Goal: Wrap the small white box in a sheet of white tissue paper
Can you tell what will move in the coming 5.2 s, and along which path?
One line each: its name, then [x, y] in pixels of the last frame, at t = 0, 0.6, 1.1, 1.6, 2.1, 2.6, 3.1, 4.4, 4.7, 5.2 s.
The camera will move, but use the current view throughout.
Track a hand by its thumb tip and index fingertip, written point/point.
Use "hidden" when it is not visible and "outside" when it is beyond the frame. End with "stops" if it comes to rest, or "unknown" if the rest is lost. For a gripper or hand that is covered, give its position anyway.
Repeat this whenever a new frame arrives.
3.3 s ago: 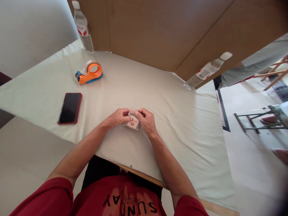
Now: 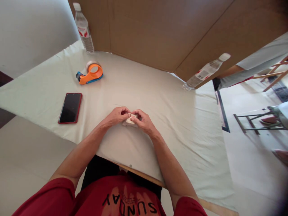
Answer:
left hand: [131, 116]/[130, 116] [125, 110]/[126, 108] [127, 114]/[128, 110] [128, 116]/[129, 112] [128, 116]/[129, 111] [129, 115]/[129, 110] [126, 109]/[124, 105] [133, 121]/[135, 111] [133, 121]/[137, 113] [132, 123]/[138, 112]
right hand: [130, 118]/[131, 114] [138, 114]/[138, 109] [135, 119]/[135, 110] [132, 122]/[134, 111] [129, 126]/[132, 111] [131, 125]/[134, 109] [135, 124]/[138, 106] [134, 120]/[134, 116] [134, 120]/[135, 119] [137, 115]/[136, 119]

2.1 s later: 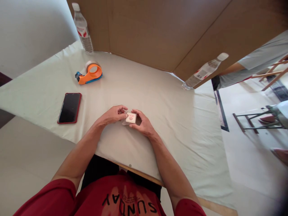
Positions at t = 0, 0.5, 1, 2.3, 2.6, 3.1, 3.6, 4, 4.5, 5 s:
sheet of white tissue paper: [130, 119] [131, 118] [131, 118] [132, 119] [132, 120] [133, 121] [134, 120] [137, 115] [136, 116] [133, 118]
left hand: [127, 116]/[128, 111] [128, 114]/[129, 110] [125, 108]/[123, 105] [132, 120]/[134, 111] [132, 121]/[136, 112] [132, 123]/[137, 112] [132, 125]/[137, 110] [135, 124]/[137, 105] [134, 114]/[135, 111] [130, 110]/[134, 109]
right hand: [129, 126]/[132, 110] [130, 125]/[134, 108] [134, 124]/[137, 105] [134, 120]/[134, 116] [134, 119]/[134, 119] [137, 115]/[136, 118] [139, 113]/[138, 116] [143, 101]/[143, 105] [154, 96]/[152, 99] [136, 110]/[138, 114]

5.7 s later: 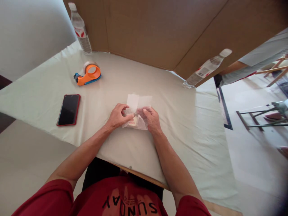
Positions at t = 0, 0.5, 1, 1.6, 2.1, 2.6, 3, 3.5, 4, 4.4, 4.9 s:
small white box with red logo: [132, 122] [132, 122] [133, 114] [133, 116] [133, 116] [155, 112] [165, 117] [166, 117] [166, 117] [164, 116] [136, 116]
sheet of white tissue paper: [137, 112] [137, 112] [136, 106] [135, 111] [136, 117] [135, 115] [136, 112] [132, 119] stops
left hand: [133, 116]/[129, 108] [123, 111]/[124, 112] [118, 103]/[117, 99] [124, 104]/[125, 103] [126, 113]/[128, 113] [131, 126]/[134, 111] [132, 128]/[134, 112] [131, 128]/[131, 110] [130, 126]/[132, 114] [130, 127]/[132, 112] [130, 126]/[132, 106]
right hand: [142, 108]/[142, 110] [142, 108]/[142, 110] [152, 104]/[153, 102] [139, 128]/[136, 128] [141, 119]/[139, 116] [151, 117]/[154, 107] [159, 118]/[162, 109] [140, 120]/[141, 112] [141, 120]/[141, 112] [159, 119]/[163, 108] [134, 120]/[132, 109]

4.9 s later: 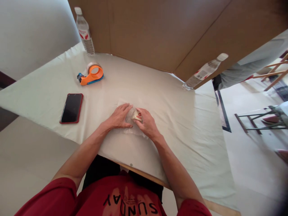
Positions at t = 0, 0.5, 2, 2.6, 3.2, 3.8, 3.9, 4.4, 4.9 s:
small white box with red logo: [138, 116] [137, 115] [134, 114] [134, 114] [134, 114] [135, 112] [134, 113] [133, 115] [131, 116]
sheet of white tissue paper: [134, 118] [134, 118] [134, 118] [134, 118] [137, 114] [135, 112] [134, 112] [135, 106] [133, 104]
left hand: [131, 126]/[133, 106] [130, 126]/[129, 114] [130, 126]/[130, 113] [128, 118]/[132, 106] [133, 119]/[134, 108] [132, 112]/[129, 114] stops
right hand: [135, 120]/[133, 109] [134, 119]/[136, 113] [133, 120]/[133, 111] [143, 113]/[142, 109] [140, 123]/[137, 125] [139, 112]/[138, 114] [138, 112]/[138, 114] [137, 112]/[137, 114] [133, 115]/[132, 115]

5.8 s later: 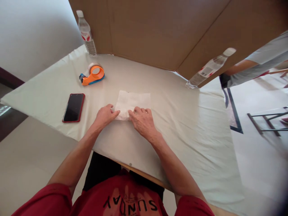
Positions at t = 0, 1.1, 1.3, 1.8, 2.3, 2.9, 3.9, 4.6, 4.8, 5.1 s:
sheet of white tissue paper: [132, 104] [138, 104] [136, 105] [139, 108] [138, 108] [135, 105] stops
left hand: [119, 112]/[115, 109] [128, 115]/[134, 116] [127, 114]/[133, 116] [132, 114]/[135, 113] [132, 114]/[135, 113] [133, 114]/[136, 115] [134, 115]/[135, 108] [132, 116]/[135, 105] [131, 116]/[135, 105] [131, 116]/[137, 111]
right hand: [132, 116]/[130, 114] [132, 117]/[131, 112] [132, 117]/[131, 112] [147, 116]/[151, 108] [144, 114]/[146, 114] [138, 109]/[139, 113] [137, 119]/[132, 108] [142, 112]/[140, 108] [139, 111]/[136, 107] [139, 108]/[136, 108]

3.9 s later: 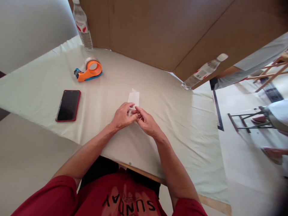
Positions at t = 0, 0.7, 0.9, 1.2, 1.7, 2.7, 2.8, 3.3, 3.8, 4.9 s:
sheet of white tissue paper: [134, 103] [135, 105] [135, 104] [135, 104] [135, 105] [137, 109] [136, 109] [132, 114] [131, 118] [131, 114]
left hand: [134, 114]/[135, 107] [131, 115]/[135, 104] [131, 115]/[135, 104] [131, 115]/[137, 110] [131, 115]/[136, 111] [131, 114]/[128, 107] [131, 114]/[128, 104] [133, 115]/[130, 111] [129, 120]/[132, 110] [133, 114]/[131, 108]
right hand: [137, 118]/[132, 107] [142, 111]/[139, 107] [138, 110]/[135, 106] [139, 107]/[135, 107] [134, 102]/[136, 103] [133, 109]/[134, 109] [133, 111]/[134, 110] [135, 117]/[131, 114] [134, 123]/[129, 115] [135, 107]/[132, 110]

